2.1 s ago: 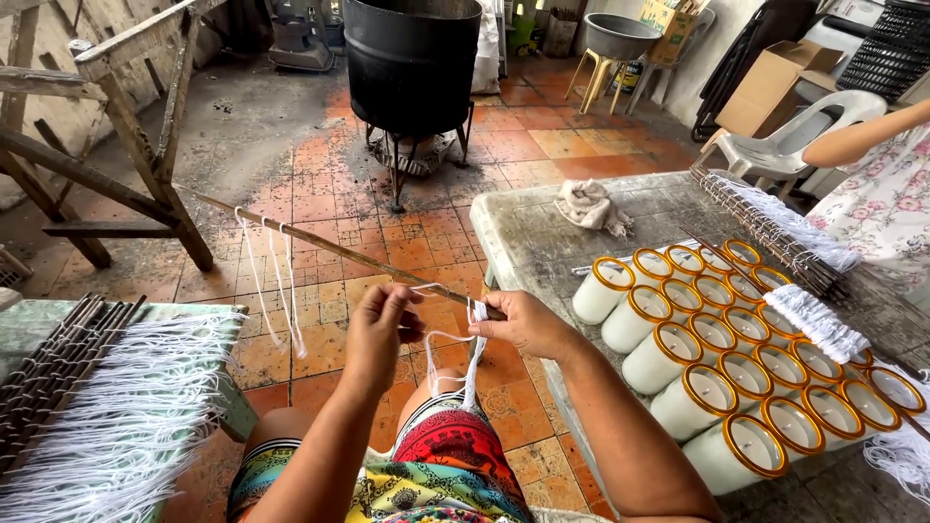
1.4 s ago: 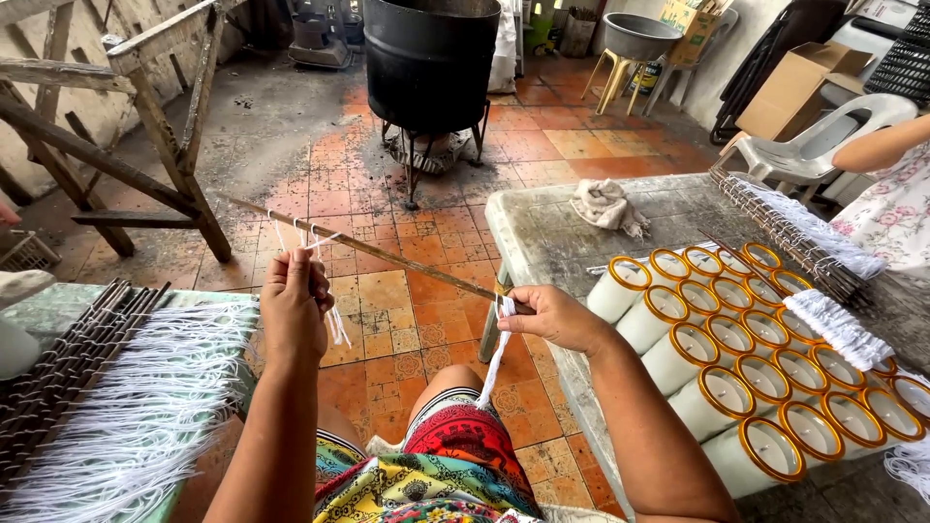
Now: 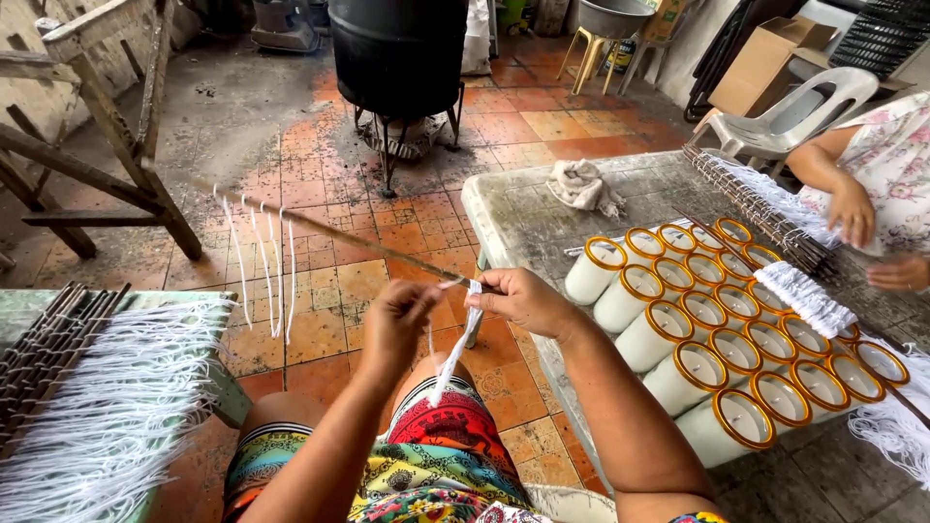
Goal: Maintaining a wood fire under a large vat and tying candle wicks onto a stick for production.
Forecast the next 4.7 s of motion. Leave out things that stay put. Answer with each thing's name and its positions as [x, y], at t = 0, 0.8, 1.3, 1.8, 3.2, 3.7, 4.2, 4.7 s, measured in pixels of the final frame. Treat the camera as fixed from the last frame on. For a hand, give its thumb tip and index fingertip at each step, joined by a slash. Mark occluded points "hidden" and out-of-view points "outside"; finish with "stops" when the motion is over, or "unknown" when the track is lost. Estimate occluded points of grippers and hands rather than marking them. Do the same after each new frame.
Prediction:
long thin wooden stick: [337, 235] [351, 225] [346, 219] [337, 194] [349, 166] [349, 159] [323, 212] [334, 205]
bunch of white candle wicks: [465, 331] [475, 328] [470, 314] [470, 318] [482, 316] [466, 314] [464, 315] [471, 323]
left hand: [437, 292]/[437, 299] [328, 303]/[337, 299] [456, 315]/[454, 305] [462, 307]/[438, 262] [477, 298]/[467, 291] [475, 300]/[466, 292] [416, 261]/[419, 267] [319, 235]/[321, 242]
right hand: [467, 298]/[465, 299] [480, 294]/[474, 288] [475, 295]/[472, 289] [470, 285]/[468, 282] [480, 277]/[478, 276] [478, 278]/[478, 279] [475, 298]/[477, 297] [476, 293]/[475, 289]

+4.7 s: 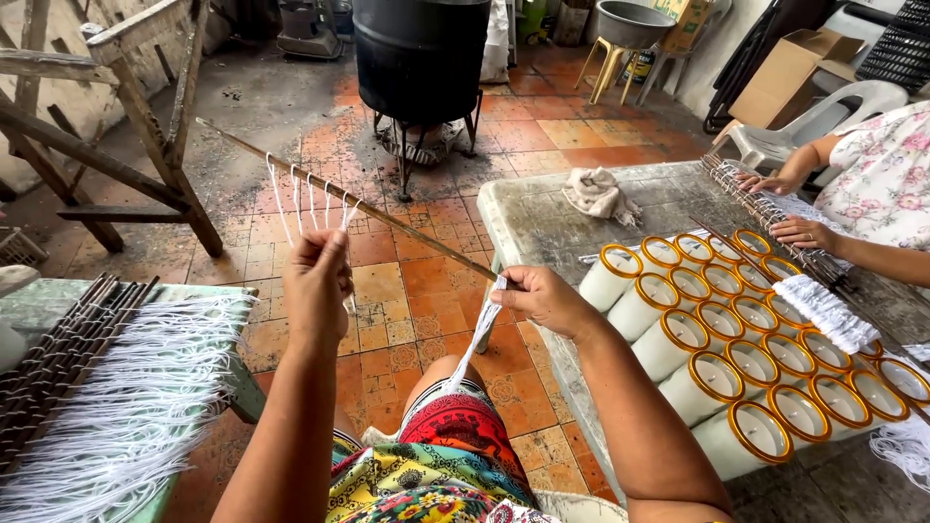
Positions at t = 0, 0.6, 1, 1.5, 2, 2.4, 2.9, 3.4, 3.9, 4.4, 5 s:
long thin wooden stick: [356, 203] [365, 198] [357, 189] [349, 212] [347, 219] [367, 211] [360, 219] [359, 234] [372, 220] [360, 234] [381, 207]
bunch of white candle wicks: [484, 324] [478, 317] [479, 320] [473, 320] [478, 329] [477, 328] [481, 335] [472, 331] [478, 334] [469, 337] [474, 319]
left hand: [341, 232]/[342, 239] [418, 320]/[416, 323] [481, 309]/[480, 309] [416, 272]/[420, 275] [344, 250]/[342, 249] [370, 350]/[372, 342] [491, 315]/[484, 304] [366, 254]/[370, 261] [368, 355]/[369, 352] [460, 306]/[458, 305] [388, 319]/[393, 314]
right hand: [490, 294]/[490, 291] [489, 293]/[490, 291] [482, 292]/[482, 290] [483, 303]/[486, 300] [483, 304]/[486, 301] [487, 299]/[490, 301] [477, 303]/[477, 302] [480, 309]/[480, 306] [479, 298]/[482, 298] [469, 304]/[471, 305] [485, 290]/[485, 280]

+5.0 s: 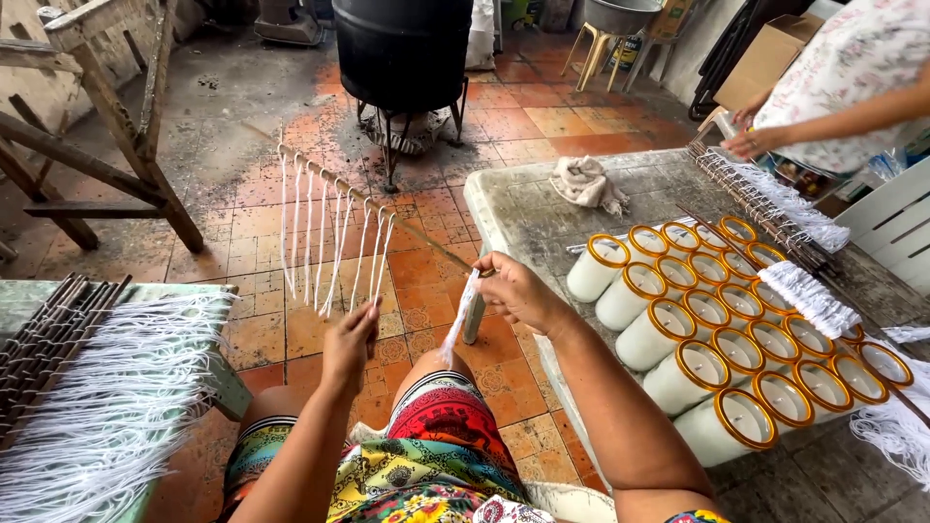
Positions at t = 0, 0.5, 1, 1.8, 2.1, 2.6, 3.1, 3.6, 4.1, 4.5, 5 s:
long thin wooden stick: [363, 199] [335, 198] [325, 171] [330, 192] [342, 171] [344, 191] [341, 199] [352, 176] [339, 197] [360, 208] [345, 172]
left hand: [374, 313]/[379, 308] [442, 295]/[443, 276] [447, 298]/[447, 295] [367, 241]/[373, 244] [383, 290]/[390, 283] [463, 307]/[456, 288] [411, 259]/[417, 262] [379, 362]/[380, 357] [456, 298]/[455, 304] [430, 295]/[439, 295] [420, 296]/[429, 282]
right hand: [472, 282]/[472, 272] [463, 275]/[454, 279] [450, 288]/[454, 288] [459, 292]/[462, 292] [467, 283]/[470, 284] [453, 284]/[457, 284] [462, 289]/[466, 289] [471, 281]/[477, 284] [460, 288]/[466, 294] [465, 286]/[470, 290] [471, 270]/[458, 273]

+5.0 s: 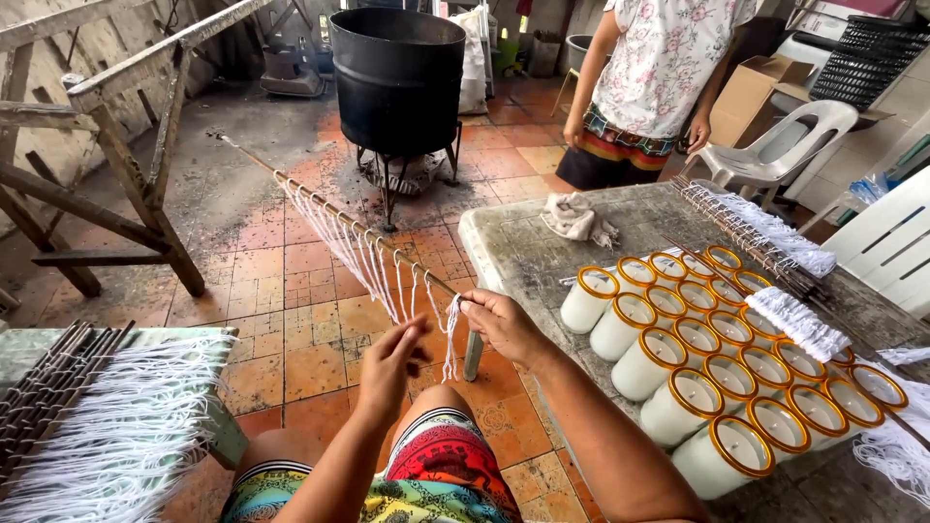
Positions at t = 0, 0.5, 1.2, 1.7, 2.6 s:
long thin wooden stick: [341, 216] [343, 216] [351, 208] [332, 225] [328, 232]
bunch of white candle wicks: [450, 337] [453, 350] [454, 349] [450, 317] [464, 331]
left hand: [414, 331]/[423, 317] [455, 329]/[453, 325] [390, 398]/[396, 390] [452, 325]/[450, 332] [445, 336]/[454, 339]
right hand: [462, 304]/[451, 307] [453, 316]/[457, 316] [469, 307]/[470, 310] [447, 313]/[450, 311] [478, 307]/[463, 292]

